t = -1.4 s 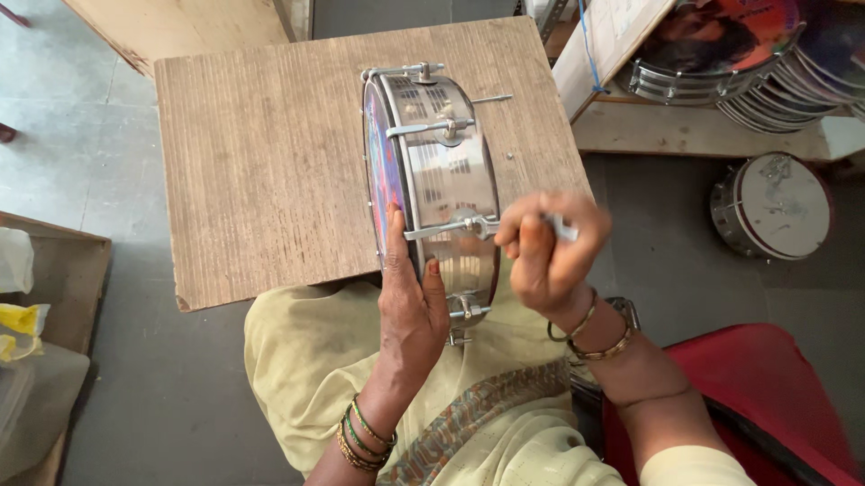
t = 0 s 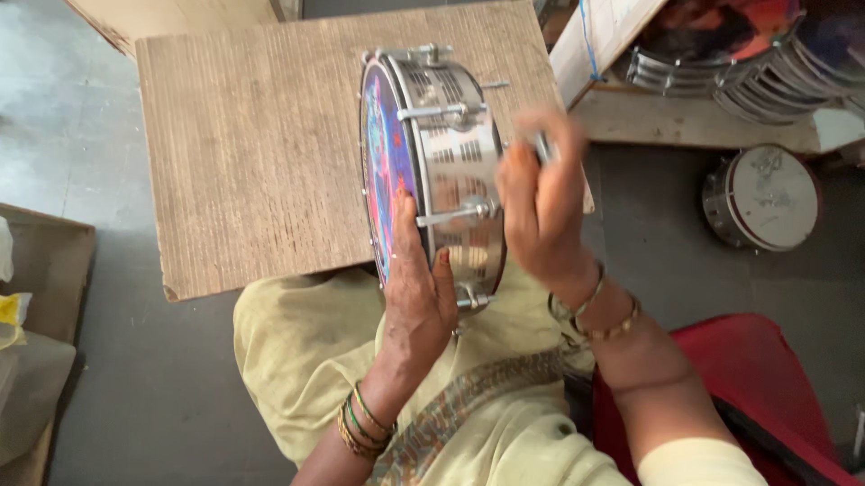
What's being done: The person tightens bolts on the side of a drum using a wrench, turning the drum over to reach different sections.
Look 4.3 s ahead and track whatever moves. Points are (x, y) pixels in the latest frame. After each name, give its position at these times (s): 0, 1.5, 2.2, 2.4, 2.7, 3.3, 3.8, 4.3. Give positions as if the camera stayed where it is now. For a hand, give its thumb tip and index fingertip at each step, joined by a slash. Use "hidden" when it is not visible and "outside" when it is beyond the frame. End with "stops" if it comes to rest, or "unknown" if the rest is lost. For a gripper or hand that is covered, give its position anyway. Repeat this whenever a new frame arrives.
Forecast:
steel drum with colourful printed head: (432, 186) (436, 232) (437, 204) (436, 199) (431, 188) (415, 208) (419, 219) (423, 223)
small steel open-ended wrench: (524, 173) (475, 139) (552, 210) (531, 248) (530, 225) (592, 189) (508, 218) (469, 130)
left hand: (440, 254)/(404, 202) (438, 252)/(376, 202) (417, 182)/(389, 109) (420, 175)/(382, 105) (432, 178)/(386, 118) (391, 209)/(340, 154) (417, 256)/(369, 201) (420, 253)/(375, 198)
right hand: (516, 150)/(521, 129) (465, 132)/(453, 111) (562, 189)/(573, 167) (536, 249)/(558, 232) (522, 214)/(537, 198) (609, 172)/(621, 148) (501, 217)/(520, 198) (452, 96)/(440, 68)

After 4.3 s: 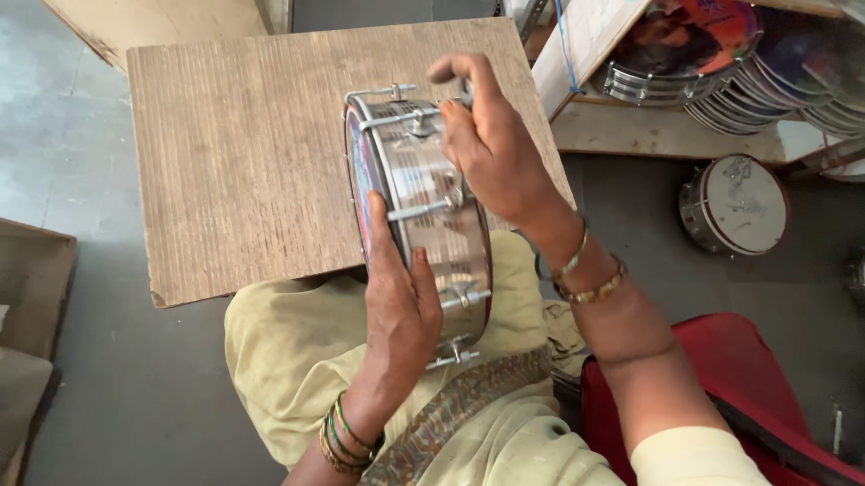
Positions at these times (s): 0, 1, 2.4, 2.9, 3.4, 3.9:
steel drum with colourful printed head: (419, 224) (415, 232) (386, 202) (390, 203) (399, 211) (401, 217)
small steel open-ended wrench: (461, 135) (460, 137) (510, 248) (499, 268) (527, 276) (544, 292)
left hand: (416, 254)/(372, 200) (412, 239)/(363, 189) (317, 119)/(273, 84) (320, 114)/(302, 75) (335, 106)/(324, 107) (335, 126)/(330, 115)
right hand: (444, 103)/(433, 78) (451, 113)/(444, 78) (509, 226)/(512, 208) (499, 243)/(494, 224) (531, 250)/(521, 254) (556, 268)/(541, 263)

